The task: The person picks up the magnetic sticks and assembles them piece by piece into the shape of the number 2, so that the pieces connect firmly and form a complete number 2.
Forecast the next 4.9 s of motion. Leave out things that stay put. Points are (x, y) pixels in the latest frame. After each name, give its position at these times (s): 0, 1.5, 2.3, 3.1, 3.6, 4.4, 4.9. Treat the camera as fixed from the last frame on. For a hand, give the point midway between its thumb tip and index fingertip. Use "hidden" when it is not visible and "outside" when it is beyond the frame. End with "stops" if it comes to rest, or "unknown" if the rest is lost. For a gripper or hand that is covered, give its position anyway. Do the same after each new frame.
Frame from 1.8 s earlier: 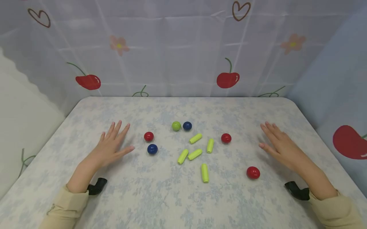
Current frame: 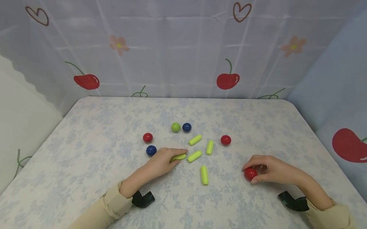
lime green magnetic stick: (179, 157) (197, 151) (200, 153) (199, 154) (198, 154) (191, 150) (190, 149)
red magnetic ball: (251, 174) (211, 153) (214, 154) (213, 155) (212, 155) (204, 150) (204, 149)
blue magnetic ball: (151, 151) (151, 151) (151, 151) (177, 151) (184, 152) (180, 148) (179, 147)
left hand: (186, 157) (203, 152) (170, 145) (182, 152) (192, 155) (196, 152) (195, 150)
right hand: (248, 175) (211, 154) (210, 156) (209, 156) (208, 156) (205, 167) (206, 180)

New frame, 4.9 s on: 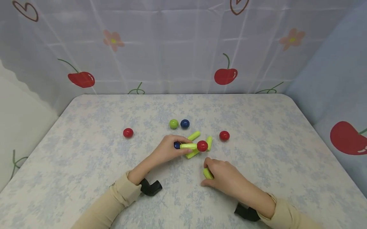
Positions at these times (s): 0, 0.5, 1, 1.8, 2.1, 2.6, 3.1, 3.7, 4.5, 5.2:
lime green magnetic stick: (188, 146) (188, 146) (190, 150) (185, 157) (185, 157) (184, 157) (184, 156) (184, 156) (187, 156) (188, 154)
lime green magnetic stick: (208, 174) (204, 165) (204, 165) (199, 171) (199, 171) (199, 171) (197, 170) (198, 170) (200, 171) (202, 168)
lime green magnetic stick: (194, 136) (194, 136) (194, 136) (194, 136) (194, 136) (194, 136) (194, 136) (194, 136) (193, 135) (179, 176)
red magnetic ball: (202, 146) (202, 146) (204, 151) (199, 157) (199, 156) (199, 156) (198, 156) (199, 155) (200, 156) (202, 154)
red magnetic ball: (128, 133) (128, 133) (128, 133) (127, 132) (127, 132) (160, 159) (194, 187) (197, 187) (201, 188) (202, 185)
blue magnetic ball: (177, 145) (176, 145) (178, 148) (171, 158) (172, 157) (172, 157) (172, 155) (172, 154) (173, 156) (175, 154)
left hand: (194, 148) (194, 148) (195, 152) (147, 126) (132, 133) (165, 162) (198, 188) (187, 171) (193, 137) (179, 177)
right hand: (205, 177) (202, 159) (203, 154) (198, 159) (198, 159) (198, 159) (199, 158) (199, 157) (201, 157) (203, 156)

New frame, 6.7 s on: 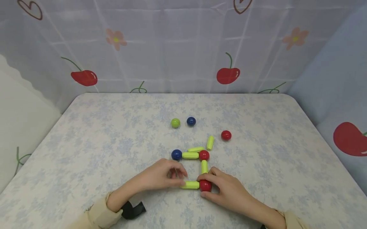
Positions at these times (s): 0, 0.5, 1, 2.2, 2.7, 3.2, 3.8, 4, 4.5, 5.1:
lime green magnetic stick: (205, 167) (205, 167) (205, 167) (205, 167) (205, 167) (205, 167) (205, 167) (205, 167) (207, 160) (206, 162)
lime green magnetic stick: (190, 185) (190, 185) (190, 185) (190, 185) (190, 185) (190, 185) (190, 185) (190, 185) (193, 177) (193, 177)
lime green magnetic stick: (196, 149) (196, 149) (196, 149) (196, 149) (196, 149) (197, 146) (164, 179) (165, 198) (175, 195) (175, 195)
red magnetic ball: (205, 186) (205, 186) (206, 185) (205, 184) (206, 184) (205, 184) (205, 182) (206, 182) (208, 177) (208, 177)
green magnetic ball: (175, 123) (176, 123) (168, 149) (175, 182) (175, 182) (175, 182) (175, 182) (175, 182) (178, 177) (178, 177)
left hand: (187, 178) (179, 123) (173, 152) (180, 185) (194, 141) (198, 147) (170, 166) (170, 182) (180, 181) (182, 182)
right hand: (199, 188) (200, 189) (199, 188) (195, 185) (196, 185) (195, 184) (196, 183) (196, 183) (198, 178) (210, 145)

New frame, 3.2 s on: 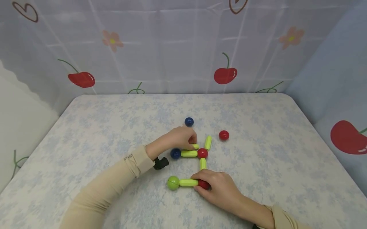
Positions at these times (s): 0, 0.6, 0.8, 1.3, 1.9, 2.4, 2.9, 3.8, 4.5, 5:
lime green magnetic stick: (189, 153) (189, 153) (189, 153) (190, 150) (190, 150) (188, 150) (186, 147) (186, 135) stops
lime green magnetic stick: (203, 164) (203, 164) (203, 164) (204, 160) (204, 162) (203, 161) (201, 157) (200, 144) stops
lime green magnetic stick: (189, 183) (189, 183) (189, 183) (191, 178) (191, 178) (191, 178) (190, 174) (190, 157) stops
lime green magnetic stick: (194, 146) (161, 180) (162, 199) (173, 196) (173, 196) (173, 196) (173, 192) (176, 173) stops
lime green magnetic stick: (208, 142) (208, 142) (208, 142) (208, 142) (207, 144) (206, 144) (209, 140) (188, 191) (230, 149) (231, 151)
red magnetic ball: (202, 153) (202, 153) (202, 153) (203, 149) (203, 150) (202, 149) (199, 145) (198, 133) stops
red magnetic ball: (204, 184) (204, 183) (204, 182) (206, 177) (206, 178) (206, 176) (204, 172) (203, 156) stops
blue magnetic ball: (175, 153) (175, 153) (175, 153) (177, 151) (177, 151) (175, 151) (173, 149) (174, 136) stops
green magnetic ball: (173, 183) (173, 183) (173, 183) (176, 178) (176, 178) (176, 179) (174, 174) (176, 158) stops
left hand: (196, 148) (168, 167) (167, 183) (178, 182) (180, 183) (180, 183) (178, 179) (179, 161) stops
right hand: (193, 185) (194, 184) (194, 184) (196, 179) (208, 145) (207, 146) (208, 144) (187, 186) (227, 150) (224, 135)

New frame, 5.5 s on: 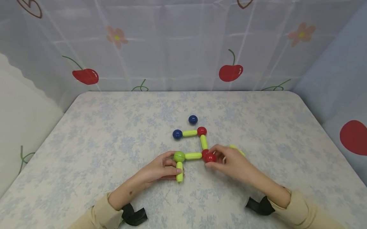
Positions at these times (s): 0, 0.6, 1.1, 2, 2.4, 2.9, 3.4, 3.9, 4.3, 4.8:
lime green magnetic stick: (179, 172) (180, 171) (180, 168) (179, 163) stops
lime green magnetic stick: (237, 150) (237, 150) (237, 150) (237, 152) (236, 151) (210, 166) (193, 177) stops
red magnetic ball: (210, 158) (182, 187) (181, 184) (178, 178) stops
green magnetic ball: (179, 156) (179, 156) (179, 154) (179, 150) stops
left hand: (182, 161) (182, 160) (182, 160) (179, 155) (179, 155) (180, 155) (178, 154) (185, 176) (184, 175) (184, 173)
right hand: (208, 161) (182, 189) (181, 185) (237, 147) (238, 154) (212, 169) (195, 179) (196, 177) (206, 126) (195, 118)

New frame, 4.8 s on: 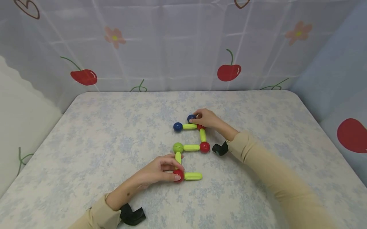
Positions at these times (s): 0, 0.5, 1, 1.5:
blue magnetic ball: (192, 118) (210, 126) (210, 170) (208, 174)
right hand: (193, 118) (209, 127) (210, 172) (207, 176)

